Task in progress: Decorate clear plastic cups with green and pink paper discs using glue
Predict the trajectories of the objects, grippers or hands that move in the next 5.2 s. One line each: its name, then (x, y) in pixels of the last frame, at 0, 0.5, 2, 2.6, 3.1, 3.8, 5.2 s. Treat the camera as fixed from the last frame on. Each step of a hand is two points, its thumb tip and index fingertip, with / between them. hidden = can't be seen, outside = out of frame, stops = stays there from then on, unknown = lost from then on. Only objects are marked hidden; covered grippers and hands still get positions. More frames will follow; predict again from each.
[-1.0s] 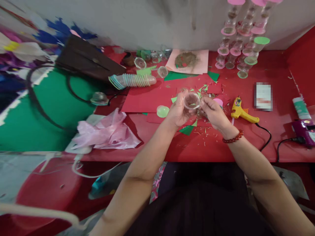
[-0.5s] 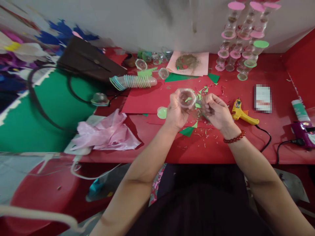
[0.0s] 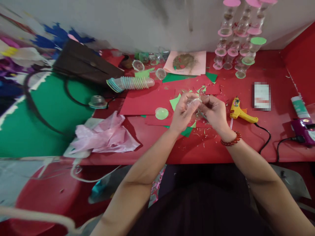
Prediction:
clear plastic cup: (194, 105) (194, 103) (183, 104) (193, 107) (195, 109) (193, 109) (194, 107)
grey scissors: (202, 111) (201, 111) (196, 104) hidden hidden hidden (205, 112)
left hand: (198, 99)/(197, 99) (193, 100)/(196, 99) (174, 96)/(184, 97) (178, 88)/(195, 103) (187, 87)/(197, 107) (184, 87)/(193, 109) (181, 91)/(196, 108)
right hand: (193, 100)/(202, 108) (199, 102)/(199, 108) (191, 107)/(195, 112) (193, 104)/(196, 100) (203, 103)/(196, 105) (199, 105)/(196, 107) (201, 94)/(202, 99)

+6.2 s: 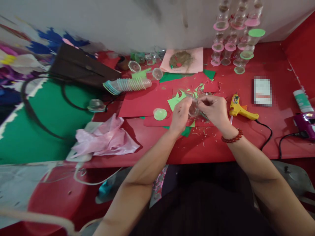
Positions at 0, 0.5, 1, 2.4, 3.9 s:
clear plastic cup: (193, 108) (187, 103) (192, 106) (188, 103) (188, 105)
left hand: (191, 95)/(191, 109) (180, 88)/(192, 102) (186, 94)/(194, 103) (185, 101)/(190, 100) (177, 95)/(192, 101)
right hand: (198, 103)/(196, 106) (203, 102)/(202, 105) (196, 102)/(195, 108) (191, 99)/(195, 104) (198, 99)/(193, 105)

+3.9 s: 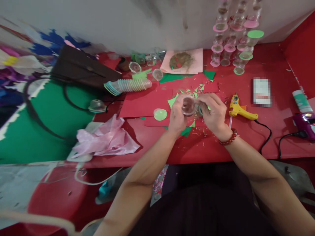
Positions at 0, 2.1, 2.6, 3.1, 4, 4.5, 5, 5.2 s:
clear plastic cup: (188, 106) hidden hidden (190, 106) (177, 90) (144, 97) (151, 100) (151, 100)
grey scissors: (199, 109) (200, 109) (202, 111) (200, 111) (199, 106) (195, 101) (199, 106) (202, 108)
right hand: (198, 100)/(193, 105) (194, 97)/(197, 98) (197, 100)/(194, 103) (198, 104)/(196, 108) (204, 99)/(201, 102) (198, 105)/(196, 105) (202, 112)/(193, 105) (225, 112)/(222, 116)

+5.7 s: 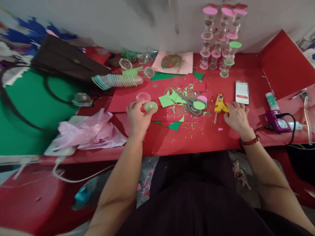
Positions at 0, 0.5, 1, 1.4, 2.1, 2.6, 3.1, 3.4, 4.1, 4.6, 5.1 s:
clear cup with green disc: (151, 107) (151, 83) (169, 87) (174, 89) (175, 90) (175, 90) (176, 90) (175, 90) (174, 89) (175, 90) (177, 91)
yellow glue gun: (221, 106) (224, 91) (208, 82) (202, 83) (197, 88) stops
left hand: (156, 110)/(150, 103) (159, 86)/(151, 80) (178, 96)/(171, 87) (170, 85)/(174, 87) (173, 89)/(173, 86) stops
right hand: (227, 113)/(226, 106) (219, 102)/(222, 100) (206, 91)/(202, 97) (205, 92)/(201, 100) (202, 97)/(200, 105) (201, 97)/(200, 106) (201, 97)/(201, 107) stops

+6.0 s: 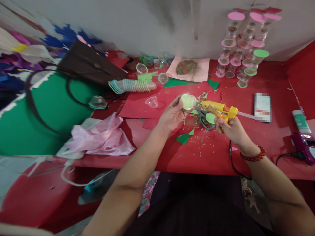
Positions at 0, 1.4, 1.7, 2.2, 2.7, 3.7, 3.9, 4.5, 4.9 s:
clear plastic cup: (152, 102) (152, 102) (152, 102) (152, 102) (169, 94) (207, 108) (206, 108) (205, 107) (203, 108)
clear cup with green disc: (188, 102) (187, 101) (173, 92) (115, 84) (133, 82) (189, 105) stops
yellow glue gun: (219, 110) (220, 110) (230, 107) (233, 113) stops
left hand: (185, 98)/(184, 92) (182, 96)/(182, 89) (163, 85)/(169, 80) (95, 79)/(113, 76) (116, 81)/(129, 73) (186, 102)/(188, 97) (187, 104)/(189, 97) (188, 104)/(189, 98) (188, 102)/(189, 94)
right hand: (216, 115)/(218, 125) (213, 114)/(216, 121) (226, 113)/(231, 109) (194, 103)/(195, 98) (166, 98)/(170, 102) (208, 107)/(206, 99) (207, 106)/(205, 100) (203, 106)/(201, 96) (198, 110)/(200, 92)

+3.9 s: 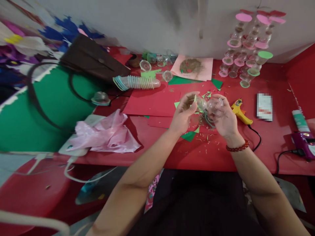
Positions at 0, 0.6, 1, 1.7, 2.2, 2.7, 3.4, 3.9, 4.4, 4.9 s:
clear plastic cup: (213, 106) (213, 104) (211, 105) (205, 112) (204, 112) (197, 102) (194, 102) (199, 106) (202, 106) (203, 104)
clear cup with green disc: (199, 103) (199, 103) (198, 102) (197, 108) (196, 108) (197, 106) (204, 109) (203, 108) (202, 108) (200, 105)
left hand: (197, 101)/(198, 95) (198, 101)/(197, 95) (197, 99)/(197, 92) (198, 103)/(197, 97) (195, 100)/(197, 95) (191, 102)/(198, 93) (187, 92)/(199, 96) (202, 102)/(199, 98) (199, 100)/(198, 99) (198, 98)/(197, 99)
right hand: (215, 104)/(212, 98) (211, 103)/(209, 94) (205, 108)/(208, 91) (200, 112)/(200, 98) (201, 113)/(199, 98) (196, 116)/(204, 94) (202, 116)/(203, 105) (206, 105)/(202, 99) (208, 103)/(203, 99) (219, 99)/(218, 110)

